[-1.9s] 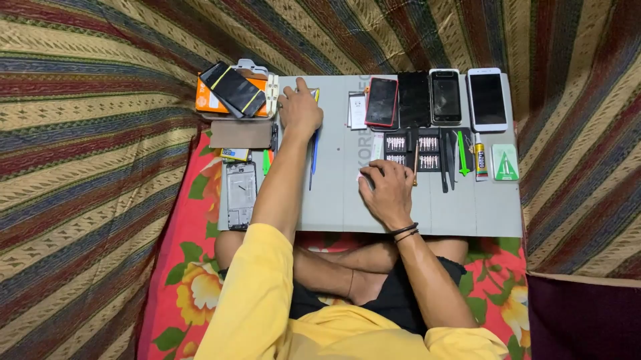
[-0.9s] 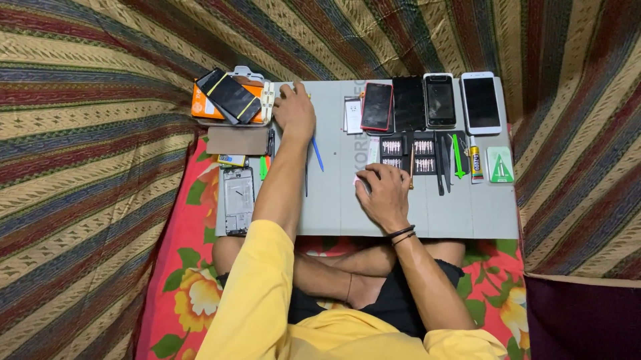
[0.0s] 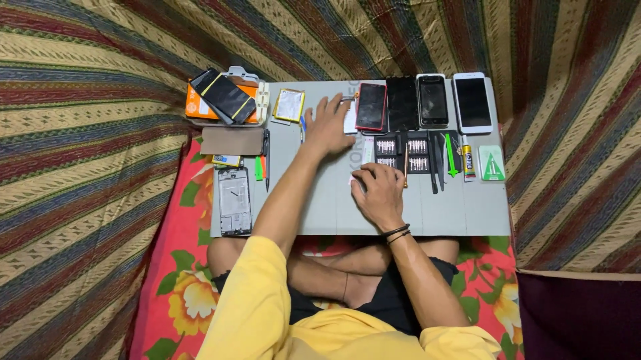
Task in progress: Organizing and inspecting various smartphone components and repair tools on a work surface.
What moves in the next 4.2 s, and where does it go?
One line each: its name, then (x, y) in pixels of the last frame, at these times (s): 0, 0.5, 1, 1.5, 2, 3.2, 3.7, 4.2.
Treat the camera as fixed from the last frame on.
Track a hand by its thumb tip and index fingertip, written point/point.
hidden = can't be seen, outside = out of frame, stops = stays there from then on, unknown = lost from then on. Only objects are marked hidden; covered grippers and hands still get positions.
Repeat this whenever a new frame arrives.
slim white battery: (350, 116) (345, 110) (340, 104) stops
blue plastic pry tool: (303, 130) (312, 154) (312, 154) (309, 145) (306, 136) (300, 140) stops
thin dark-handled brush: (302, 168) (302, 168) (302, 168) hidden hidden (295, 154) stops
left hand: (352, 140)/(347, 104) (343, 130)/(344, 90) (342, 121)/(344, 83) (333, 128)/(331, 126) (323, 146)/(322, 144) (312, 173)/(311, 167) (311, 173)/(312, 163) (312, 174)/(308, 159)
right hand: (352, 181)/(354, 175) (353, 180)/(354, 174) (353, 179)/(354, 174) (352, 180)/(353, 174) (352, 179)/(354, 174) (350, 182)/(352, 176) (350, 182)/(350, 176) (365, 135)/(373, 124)

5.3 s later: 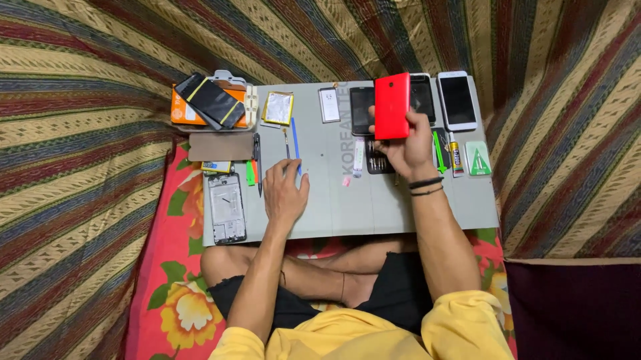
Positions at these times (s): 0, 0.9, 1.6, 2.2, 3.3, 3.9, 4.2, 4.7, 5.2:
red smartphone: (392, 106) (353, 175) (358, 166) (391, 115) (363, 107) stops
white smartphone with exposed internals: (457, 100) (457, 100) (457, 100) (457, 100) (457, 100) (457, 100) (457, 100) (455, 95) (486, 101)
left hand: (306, 175)/(300, 162) (306, 177)/(306, 170) (307, 177)/(307, 171) (307, 176)/(303, 165) (307, 175)/(302, 165) outside unknown
right hand: (409, 110)/(393, 99) (358, 184)/(351, 165) (373, 165)/(356, 157) (393, 114)/(392, 105) (350, 117)/(369, 95) (406, 106)/(417, 95) (457, 104)/(472, 99) (440, 108)/(468, 92) (473, 111)/(496, 99)

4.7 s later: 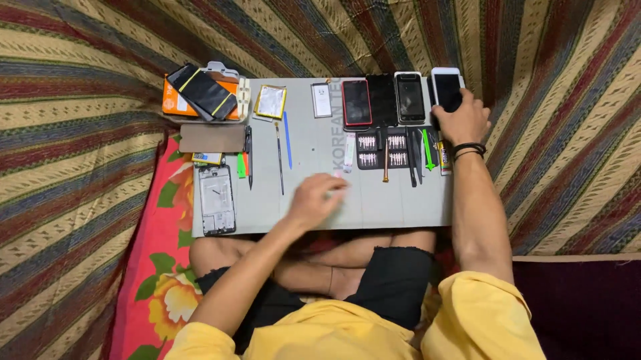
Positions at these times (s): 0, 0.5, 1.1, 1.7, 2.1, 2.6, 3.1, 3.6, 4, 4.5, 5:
white smartphone with exposed internals: (449, 95) (479, 101) (450, 97) (450, 95) (465, 94) (471, 92) (475, 89) (467, 103) (451, 113) (449, 122) (436, 136)
left hand: (343, 193)/(346, 185) (319, 190)/(320, 185) stops
right hand: (434, 108)/(462, 92) (466, 112)/(489, 100) (437, 110)/(462, 95) (433, 107)/(467, 90) (452, 106)/(481, 93) (468, 97)/(477, 99) (479, 96)/(476, 93) (486, 122)/(445, 100) (474, 138)/(425, 110) (473, 150)/(419, 118) (463, 165)/(409, 133)

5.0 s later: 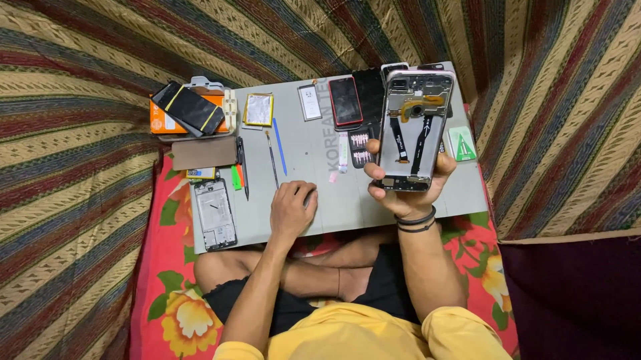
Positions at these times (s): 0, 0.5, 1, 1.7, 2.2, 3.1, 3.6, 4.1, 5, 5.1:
white smartphone with exposed internals: (414, 131) (409, 132) (411, 125) (411, 125) (411, 126) (408, 128) (404, 132) (398, 136) (392, 140) (392, 140)
right hand: (449, 156)/(392, 129) (444, 159)/(388, 127) (446, 152)/(388, 124) (449, 150)/(386, 125) (449, 151)/(387, 127) (444, 149)/(383, 128) (441, 153)/(381, 135) (435, 156)/(377, 141) (429, 158)/(368, 142) (430, 158)/(368, 141)

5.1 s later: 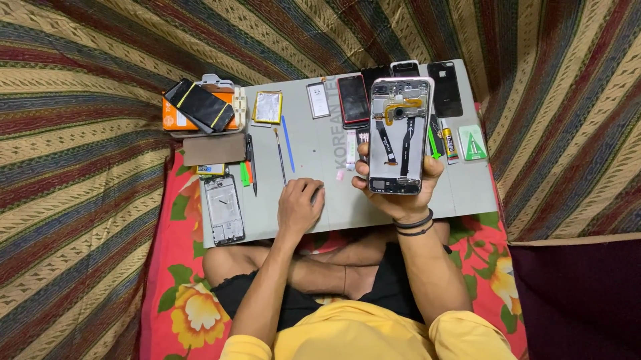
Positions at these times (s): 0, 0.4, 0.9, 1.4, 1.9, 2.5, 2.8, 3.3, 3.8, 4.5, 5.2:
white smartphone with exposed internals: (399, 136) (396, 138) (394, 139) (393, 140) (395, 141) (395, 143) (390, 148) (376, 165) (367, 171) (372, 151) (360, 154)
left hand: (322, 189)/(322, 185) (321, 188)/(321, 184) (322, 188)/(322, 185) (321, 188)/(321, 185) (321, 188)/(321, 185) (322, 189)/(321, 185) (313, 179)/(317, 179) (351, 132)/(356, 113) (342, 134)/(345, 123) (345, 105)/(353, 93) (333, 116)/(336, 105)
right hand: (436, 155)/(374, 137) (433, 158)/(373, 138) (431, 160)/(372, 139) (430, 160)/(370, 139) (432, 160)/(369, 141) (433, 162)/(374, 145) (429, 169)/(369, 149) (416, 188)/(361, 167) (409, 190)/(352, 174) (414, 159)/(350, 155) (395, 159)/(347, 160)

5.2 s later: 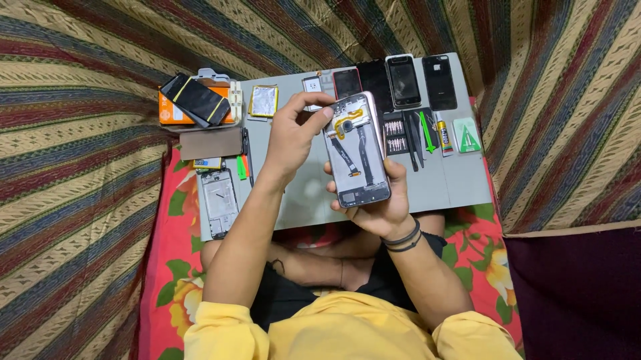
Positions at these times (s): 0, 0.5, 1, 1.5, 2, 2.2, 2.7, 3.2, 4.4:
white smartphone with exposed internals: (357, 149) (354, 153) (344, 151) (350, 140) (357, 141) (363, 143) (405, 138) (386, 158) (358, 165)
left hand: (329, 112)/(333, 100) (329, 119)/(331, 105) (351, 148)/(330, 110) (338, 138)/(332, 112) (330, 135)/(320, 111) (330, 138)/(321, 114) (326, 151)/(317, 136) (362, 167)/(351, 149) (339, 160)/(335, 151)
right hand: (392, 154)/(344, 155) (387, 163)/(344, 159) (345, 176)/(353, 139) (356, 159)/(352, 139) (380, 149)/(348, 140) (400, 151)/(350, 148) (428, 146)/(396, 135) (413, 164)/(377, 160) (386, 170)/(354, 173)

